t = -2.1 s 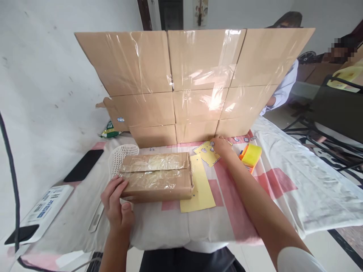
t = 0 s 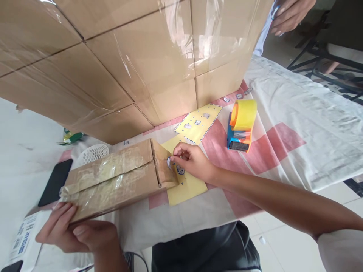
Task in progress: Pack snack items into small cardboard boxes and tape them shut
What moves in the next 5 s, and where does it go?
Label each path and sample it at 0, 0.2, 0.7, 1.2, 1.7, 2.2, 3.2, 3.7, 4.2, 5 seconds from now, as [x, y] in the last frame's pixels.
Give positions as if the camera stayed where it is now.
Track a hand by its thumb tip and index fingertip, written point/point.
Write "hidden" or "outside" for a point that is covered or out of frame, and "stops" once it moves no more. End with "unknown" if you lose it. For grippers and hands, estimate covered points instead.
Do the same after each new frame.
taped brown cardboard box: [115, 181] [115, 180] [115, 180] [114, 183] [104, 181] [107, 181] [108, 180] [113, 180] stops
small white and blue sticker: [170, 162] [168, 162] [168, 162] [168, 163] [150, 155] [157, 153] [159, 152] [160, 152] [161, 153] hidden
small rounded cartoon sticker: [180, 170] [180, 170] [180, 170] [180, 170] [180, 170] [179, 170] [178, 158] [185, 141] [192, 127] [192, 127]
left hand: [83, 229]/[84, 206] [81, 226]/[85, 206] [84, 224]/[84, 209] [81, 226]/[82, 208] [59, 244]/[60, 217] [72, 230]/[68, 208] [78, 225]/[72, 207] [82, 223]/[75, 208] [84, 221]/[78, 208] [83, 222]/[77, 207]
right hand: [170, 160]/[172, 158] [171, 162]/[165, 162] [179, 163]/[178, 158] [185, 165]/[180, 165] [186, 161]/[181, 165] [184, 170]/[183, 177] [184, 153]/[181, 154] [193, 124]/[190, 117] [176, 164]/[173, 163] [199, 116]/[196, 112]

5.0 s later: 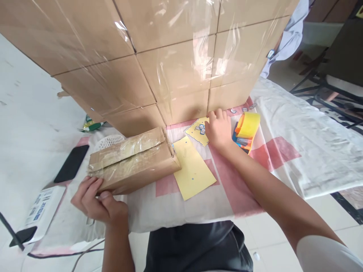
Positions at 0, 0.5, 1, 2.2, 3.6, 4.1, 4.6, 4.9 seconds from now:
orange and blue tape dispenser with yellow roll: [246, 132] [243, 136] [234, 136] [225, 128] [221, 134] [222, 136] [224, 136] [231, 134]
left hand: [108, 192]/[103, 179] [108, 189]/[101, 178] [121, 196]/[103, 193] [225, 144]/[224, 151] [223, 155]/[223, 154] [222, 157]/[221, 164] [224, 159]/[221, 167] [228, 166]/[226, 173]
right hand: [209, 122]/[207, 118] [241, 111]/[261, 106] [232, 118]/[230, 109] [226, 124]/[226, 115] [221, 123]/[219, 125] [222, 125]/[220, 127] [236, 115]/[223, 124] [241, 112]/[234, 120]

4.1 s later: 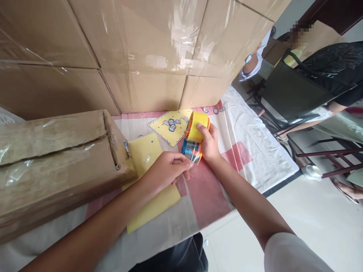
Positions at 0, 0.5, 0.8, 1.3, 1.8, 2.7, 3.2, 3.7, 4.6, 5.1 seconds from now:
orange and blue tape dispenser with yellow roll: [196, 136] [198, 136] [204, 134] [214, 128] [213, 131] hidden hidden hidden [215, 135] [215, 135]
strip of clear tape: [193, 166] [194, 170] [199, 170] [200, 168] [200, 170] [201, 166] [198, 167] [202, 164] [191, 136] hidden
left hand: [193, 162]/[191, 170] [196, 164]/[192, 175] [199, 173]/[196, 182] [197, 175]/[191, 185] [198, 175]/[193, 185] [198, 167]/[193, 180] [198, 162]/[197, 172] [197, 165]/[194, 175] [185, 155]/[181, 166] [134, 225]/[140, 212]
right hand: [197, 122]/[194, 124] [214, 113]/[198, 121] [218, 111]/[209, 118] [215, 113]/[212, 117] [220, 108]/[215, 115] unknown

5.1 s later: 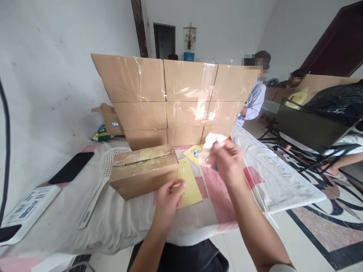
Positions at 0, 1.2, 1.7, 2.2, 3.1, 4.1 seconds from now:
strip of clear tape: [210, 147] [161, 149] [163, 151] [163, 151] hidden hidden
left hand: [184, 182]/[184, 187] [143, 194]/[144, 195] [148, 195]/[148, 197] [147, 188]/[148, 186] [171, 172]/[173, 160] [162, 171]/[166, 167]
right hand: [211, 146]/[213, 157] [163, 148]/[170, 150] [166, 154]/[170, 156] [166, 149]/[170, 153] [194, 155]/[195, 155] [176, 167]/[176, 165]

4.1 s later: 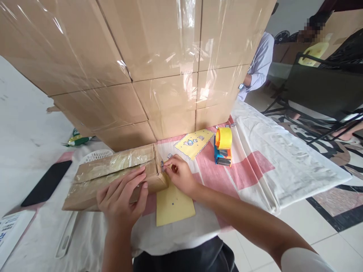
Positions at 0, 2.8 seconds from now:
taped brown cardboard box: [116, 178] [247, 96]
left hand: [142, 182]/[145, 177] [165, 196]/[172, 183]
right hand: [165, 168]/[164, 167] [245, 136]/[260, 124]

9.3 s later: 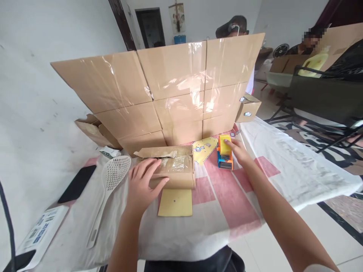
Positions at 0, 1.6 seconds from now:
orange and blue tape dispenser with yellow roll: [225, 152] [234, 154]
left hand: [166, 176]/[163, 166] [232, 172]/[227, 169]
right hand: [223, 138]/[222, 143] [242, 137]/[236, 148]

